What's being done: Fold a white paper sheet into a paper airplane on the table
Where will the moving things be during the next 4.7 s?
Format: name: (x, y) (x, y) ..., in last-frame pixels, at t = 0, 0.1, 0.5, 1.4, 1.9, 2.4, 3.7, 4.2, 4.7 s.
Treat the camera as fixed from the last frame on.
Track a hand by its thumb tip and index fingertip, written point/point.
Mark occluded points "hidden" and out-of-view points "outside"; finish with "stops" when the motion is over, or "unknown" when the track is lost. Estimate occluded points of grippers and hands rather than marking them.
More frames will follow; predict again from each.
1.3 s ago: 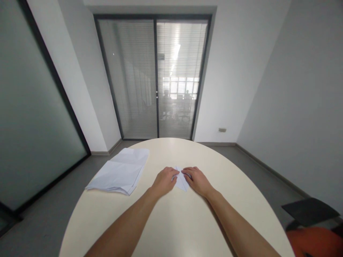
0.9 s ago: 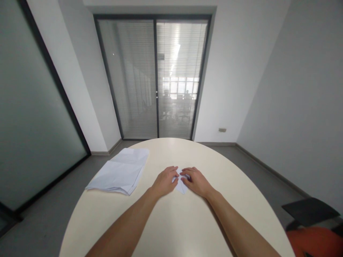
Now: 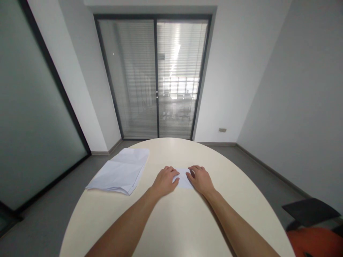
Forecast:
folded white paper: (183, 178) (183, 178) (183, 179) (182, 175) (184, 166) (180, 171) (180, 172) stops
left hand: (178, 179)/(180, 175) (178, 179)/(180, 175) (177, 178)/(180, 175) (175, 170)/(176, 170) (173, 169)/(175, 168) (171, 174)/(176, 171) (176, 175)/(179, 173) (178, 177)/(180, 175) (178, 177)/(181, 174)
right hand: (188, 172)/(189, 170) (188, 172)/(189, 171) (188, 171)/(189, 172) (184, 171)/(185, 162) (188, 167)/(189, 159) (190, 175)/(182, 173) (186, 175)/(182, 172) (183, 177)/(179, 173) (182, 176)/(179, 173)

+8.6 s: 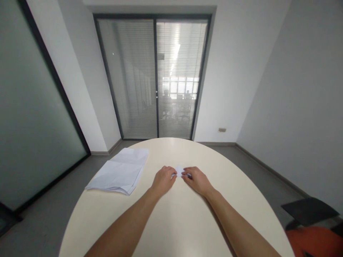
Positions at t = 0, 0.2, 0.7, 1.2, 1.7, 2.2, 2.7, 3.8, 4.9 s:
left hand: (175, 175)/(177, 175) (175, 175)/(177, 175) (175, 175)/(177, 174) (175, 175)/(177, 174) (175, 174)/(177, 174) (175, 174)/(177, 174) (175, 172)/(177, 172) (176, 173)/(180, 167) (175, 175)/(177, 173)
right hand: (184, 176)/(182, 175) (184, 176)/(182, 175) (184, 176)/(182, 174) (184, 175)/(182, 173) (184, 175)/(182, 173) (184, 174)/(182, 172) (183, 172)/(182, 169) (184, 170)/(186, 156) (180, 179)/(173, 173)

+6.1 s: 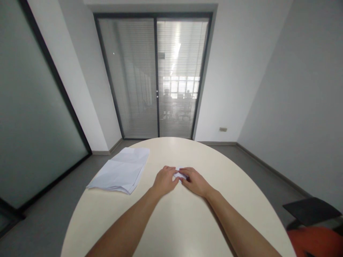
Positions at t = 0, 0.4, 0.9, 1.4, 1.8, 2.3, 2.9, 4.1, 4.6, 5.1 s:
left hand: (178, 177)/(179, 172) (179, 177)/(180, 173) (177, 176)/(179, 175) (178, 177)/(179, 171) (178, 178)/(179, 170) (178, 177)/(178, 167) (178, 171)/(179, 170) (178, 169)/(181, 169) (177, 167)/(179, 169) (175, 165)/(177, 167)
right hand: (181, 178)/(177, 172) (182, 178)/(177, 172) (182, 181)/(179, 169) (181, 183)/(179, 169) (182, 185)/(179, 169) (182, 185)/(180, 164) (183, 173)/(183, 172) (186, 170)/(180, 164) stops

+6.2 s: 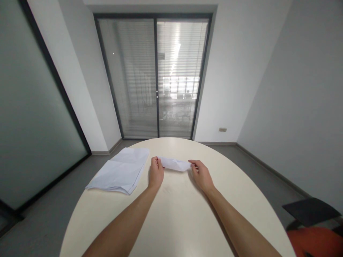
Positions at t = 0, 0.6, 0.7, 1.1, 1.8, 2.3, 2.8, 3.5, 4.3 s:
folded white paper: (175, 165) (177, 167) (177, 167) (177, 167) (177, 168) (178, 169) (178, 171) (178, 174) (176, 175)
left hand: (159, 159)/(160, 159) (168, 164)/(166, 161) (169, 164)/(167, 161) (172, 166)/(170, 161) (173, 166)/(171, 164) (174, 166)/(172, 163) (172, 167)/(168, 159) (177, 178)/(180, 166) (178, 179)/(179, 171)
right hand: (192, 164)/(189, 161) (185, 170)/(184, 164) (183, 172)/(182, 164) (184, 170)/(183, 167) (184, 169)/(182, 167) (184, 169)/(181, 166) (183, 171)/(179, 167) (183, 174)/(179, 167) (181, 178)/(176, 175)

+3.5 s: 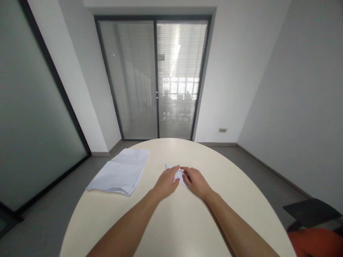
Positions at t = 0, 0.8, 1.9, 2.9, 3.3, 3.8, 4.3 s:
folded white paper: (178, 175) (177, 176) (177, 176) (183, 165) (194, 163) (213, 160) (217, 160)
left hand: (178, 179)/(181, 167) (179, 180)/(180, 172) (168, 172)/(168, 165) (171, 174)/(169, 167) unknown
right hand: (184, 175)/(180, 169) (182, 180)/(177, 176) (183, 186)/(179, 180) (188, 174)/(187, 167) (198, 170)/(198, 160) (220, 167)/(218, 161) (227, 168)/(227, 162)

